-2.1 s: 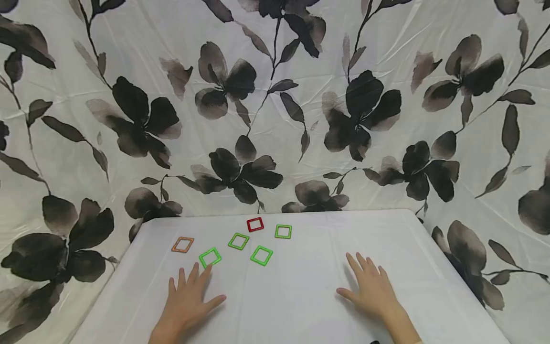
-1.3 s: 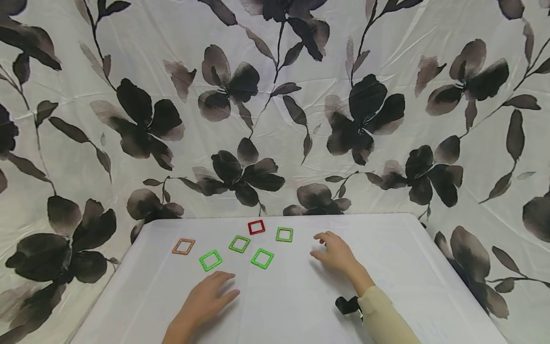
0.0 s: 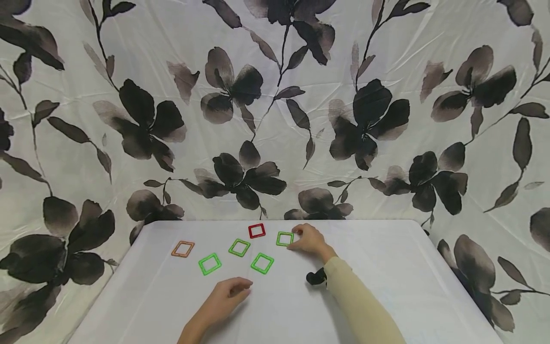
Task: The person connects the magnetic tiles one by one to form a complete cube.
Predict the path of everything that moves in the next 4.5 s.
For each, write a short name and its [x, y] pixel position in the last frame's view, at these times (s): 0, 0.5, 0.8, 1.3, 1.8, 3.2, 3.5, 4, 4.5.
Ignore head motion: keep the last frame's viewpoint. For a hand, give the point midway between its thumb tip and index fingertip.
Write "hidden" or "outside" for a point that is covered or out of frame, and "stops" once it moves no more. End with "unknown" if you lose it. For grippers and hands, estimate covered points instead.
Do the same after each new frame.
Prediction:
green square magnetic tile: [284, 239] [288, 242] [296, 251] [306, 265] [306, 280] stops
green square magnetic tile: [262, 263] [262, 263] [262, 263] [262, 263] [262, 263] [264, 262] [263, 262] [269, 261] [284, 262]
left hand: [245, 285] [243, 285] [243, 282] [241, 273] [245, 265] [253, 262] [250, 256] [258, 255] [271, 257]
right hand: [282, 238] [285, 241] [293, 250] [302, 264] [303, 277] [301, 283] stops

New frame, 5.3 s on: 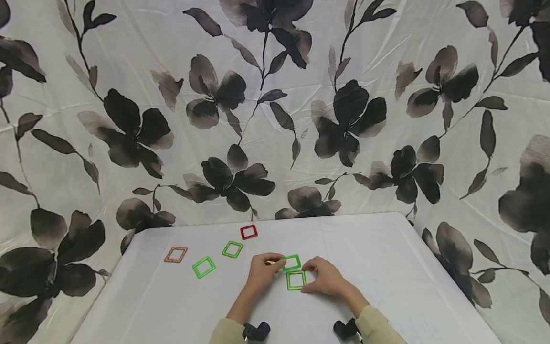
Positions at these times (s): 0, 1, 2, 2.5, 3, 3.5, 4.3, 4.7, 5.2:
green square magnetic tile: [291, 263] [295, 266] [296, 267] [296, 268] [297, 269] stops
left hand: [278, 258] [284, 260] [284, 260] [284, 261] [280, 265] [275, 277] stops

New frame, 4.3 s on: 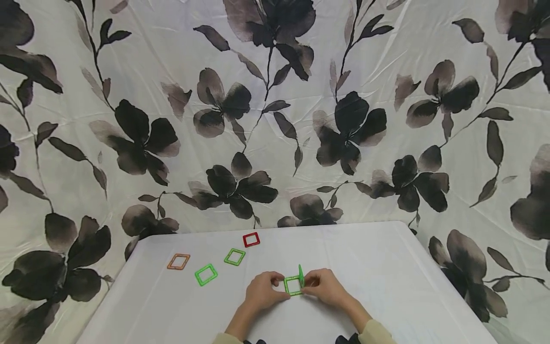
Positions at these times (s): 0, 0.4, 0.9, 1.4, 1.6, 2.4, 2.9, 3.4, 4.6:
left hand: [280, 284] [280, 284] [280, 285] [279, 285] [279, 285] [276, 280] [241, 240] [237, 238] [238, 230]

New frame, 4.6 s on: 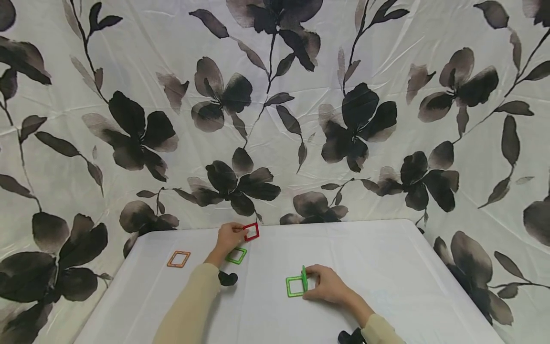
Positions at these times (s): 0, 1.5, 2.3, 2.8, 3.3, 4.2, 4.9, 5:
red square magnetic tile: [250, 231] [287, 264] [294, 271] stops
left hand: [239, 228] [272, 259] [279, 266] [280, 267] [277, 275] [279, 281] stops

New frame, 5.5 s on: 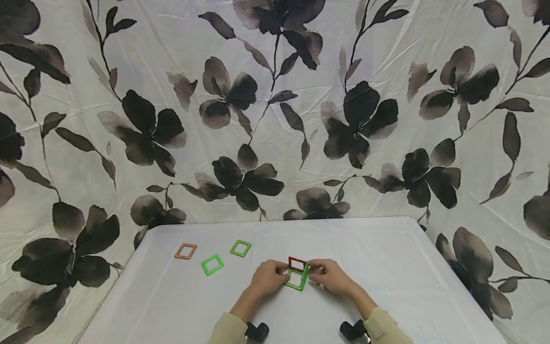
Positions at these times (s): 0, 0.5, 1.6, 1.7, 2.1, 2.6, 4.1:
left hand: [281, 269] [282, 270] [271, 263] [264, 259] [237, 244] [231, 245] [237, 242]

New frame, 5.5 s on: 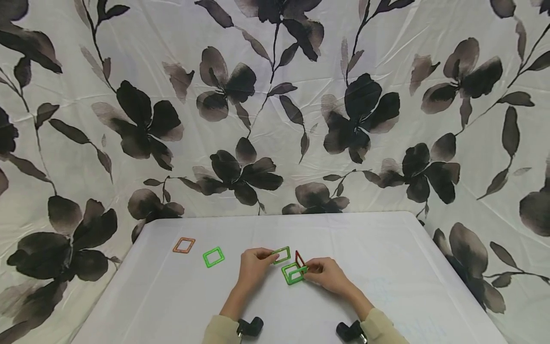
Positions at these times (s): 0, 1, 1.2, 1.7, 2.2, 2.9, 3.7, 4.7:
left hand: [270, 253] [275, 257] [275, 257] [276, 256] [277, 256] [279, 257] [276, 266] [245, 259]

